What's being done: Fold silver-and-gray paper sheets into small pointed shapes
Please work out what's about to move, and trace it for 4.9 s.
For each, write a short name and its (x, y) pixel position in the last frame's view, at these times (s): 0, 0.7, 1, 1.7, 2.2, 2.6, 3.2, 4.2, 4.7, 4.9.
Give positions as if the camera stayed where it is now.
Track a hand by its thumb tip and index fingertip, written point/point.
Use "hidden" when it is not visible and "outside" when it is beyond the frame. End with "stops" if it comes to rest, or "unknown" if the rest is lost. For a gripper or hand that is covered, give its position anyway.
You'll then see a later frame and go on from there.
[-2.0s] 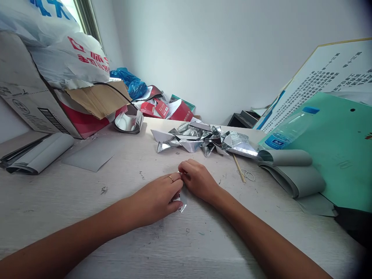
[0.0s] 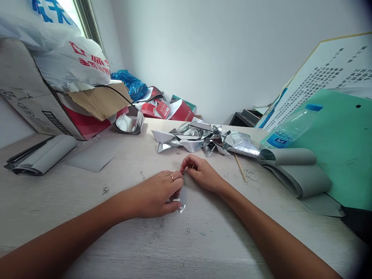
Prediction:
small folded silver paper: (183, 195) (181, 194) (178, 193) (172, 179) (171, 174) (167, 170) (169, 169) (167, 170) (170, 167) (170, 167)
left hand: (180, 205)/(176, 202) (178, 205)/(175, 200) (174, 203)/(172, 198) (161, 186)/(173, 183) (158, 178)/(165, 174) (156, 174)/(158, 177) (154, 171)/(158, 177) (155, 176)/(162, 175) (155, 174)/(163, 172) (154, 171)/(163, 171)
right hand: (190, 171)/(183, 169) (191, 171)/(184, 173) (188, 175)/(181, 178) (180, 178)/(182, 178) (175, 179)/(184, 176) (178, 172)/(181, 177) (178, 173)/(179, 179) (180, 173)/(168, 173) (184, 169)/(170, 162) (185, 168)/(171, 161)

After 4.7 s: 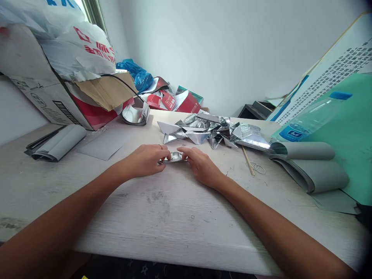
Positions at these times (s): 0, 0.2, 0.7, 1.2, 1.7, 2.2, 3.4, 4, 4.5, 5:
left hand: (161, 163)/(169, 161) (160, 160)/(169, 160) (159, 159)/(168, 163) (167, 159)/(171, 152) (169, 158)/(171, 152) (169, 160)/(171, 156) (167, 166)/(172, 158) (165, 165)/(168, 159) (165, 164)/(166, 161) (163, 164)/(169, 158)
right hand: (190, 159)/(176, 152) (190, 158)/(177, 150) (189, 161)/(176, 158) (192, 161)/(183, 150) (192, 161)/(190, 162) (191, 160)/(189, 162) (189, 165)/(191, 166) (192, 167)/(187, 169) (190, 163)/(188, 164) (189, 162)/(187, 164)

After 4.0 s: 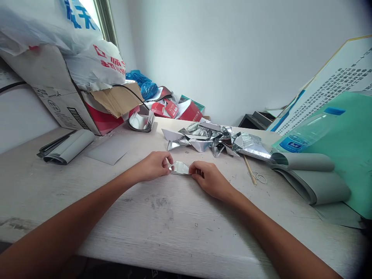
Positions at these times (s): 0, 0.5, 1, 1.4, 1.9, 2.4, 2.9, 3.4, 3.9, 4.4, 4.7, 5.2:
small folded silver paper: (180, 168) (179, 168) (179, 168) (177, 170) (181, 172) (179, 178) (180, 181) (182, 174) (184, 169) (183, 171) stops
left hand: (169, 172)/(172, 166) (169, 171)/(170, 168) (167, 171)/(173, 165) (166, 176)/(173, 166) (162, 170)/(173, 174) (169, 173)/(173, 179) (175, 180)/(171, 177) (175, 169)/(172, 172) (173, 168)/(171, 172) (175, 171)/(177, 173) (177, 174)/(181, 169) (174, 173)/(178, 171)
right hand: (195, 175)/(190, 176) (193, 171)/(192, 172) (192, 169)/(190, 172) (191, 169)/(190, 171) (194, 173)/(190, 176) (190, 179)/(189, 180) (187, 178)/(192, 175) (193, 170)/(194, 172) (199, 168)/(197, 178) (191, 177)/(191, 179) (190, 174)/(193, 172) (192, 174)/(192, 174)

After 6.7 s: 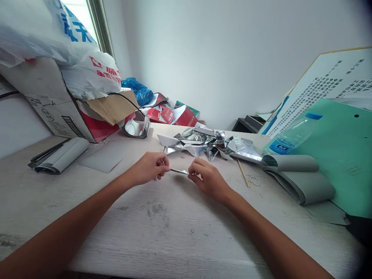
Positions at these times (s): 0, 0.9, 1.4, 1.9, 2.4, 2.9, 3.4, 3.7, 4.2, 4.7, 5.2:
small folded silver paper: (179, 171) (177, 173) (177, 184) (176, 188) (177, 190) (179, 190) (178, 195) (179, 190) (181, 183) (183, 170) (183, 170)
left hand: (169, 169)/(166, 170) (167, 178)/(168, 177) (164, 179)/(166, 186) (172, 185)/(168, 182) (174, 186)/(168, 184) (174, 181)/(171, 187) (181, 185)/(170, 193) (180, 180)/(165, 187) (179, 174)/(164, 184) (178, 159)/(169, 171) (178, 162)/(160, 172)
right hand: (191, 174)/(191, 178) (186, 180)/(187, 177) (190, 184)/(186, 191) (180, 193)/(184, 192) (183, 188)/(185, 185) (186, 186)/(189, 187) (180, 188)/(183, 190) (185, 183)/(187, 188) (190, 177)/(196, 184) (195, 165)/(204, 173) (192, 161)/(201, 169)

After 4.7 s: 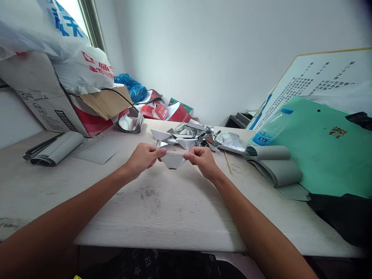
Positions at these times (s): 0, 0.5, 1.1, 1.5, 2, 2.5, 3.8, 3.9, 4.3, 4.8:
small folded silver paper: (173, 159) (173, 159) (176, 160) (173, 155) (174, 151) (174, 157) (174, 173) (175, 172) (176, 172) (175, 168)
left hand: (168, 149)/(161, 161) (168, 151)/(152, 161) (170, 152)/(157, 164) (165, 147)/(158, 158) (165, 151)/(164, 151) (171, 164)/(170, 165) (171, 166)/(172, 169) (171, 166)/(171, 169) (172, 166)/(169, 171) (169, 159)/(160, 167)
right hand: (183, 153)/(191, 161) (181, 151)/(189, 158) (186, 147)/(196, 158) (183, 150)/(184, 154) (183, 153)/(185, 153) (179, 161)/(181, 159) (177, 167)/(177, 172) (177, 166)/(178, 171) (180, 163)/(187, 168) (179, 160)/(195, 164)

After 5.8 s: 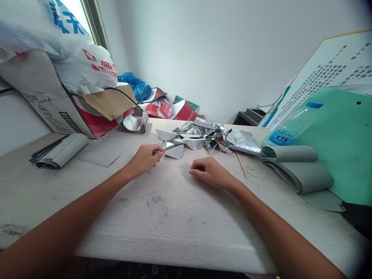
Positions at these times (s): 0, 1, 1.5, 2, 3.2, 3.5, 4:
flat gray paper sheet: (103, 151) (106, 154) (123, 167) (182, 266) (183, 182) (183, 169) (184, 170)
left hand: (164, 153)/(165, 156) (134, 148)/(125, 148) (143, 153)/(138, 157) (170, 183)/(167, 177) (170, 175)/(166, 176) (162, 147)/(162, 149) (167, 157)/(157, 160)
right hand: (190, 172)/(194, 177) (192, 175)/(193, 179) (191, 175)/(193, 179) (182, 207)/(178, 187) outside (194, 157)/(193, 157) (200, 164)/(197, 149)

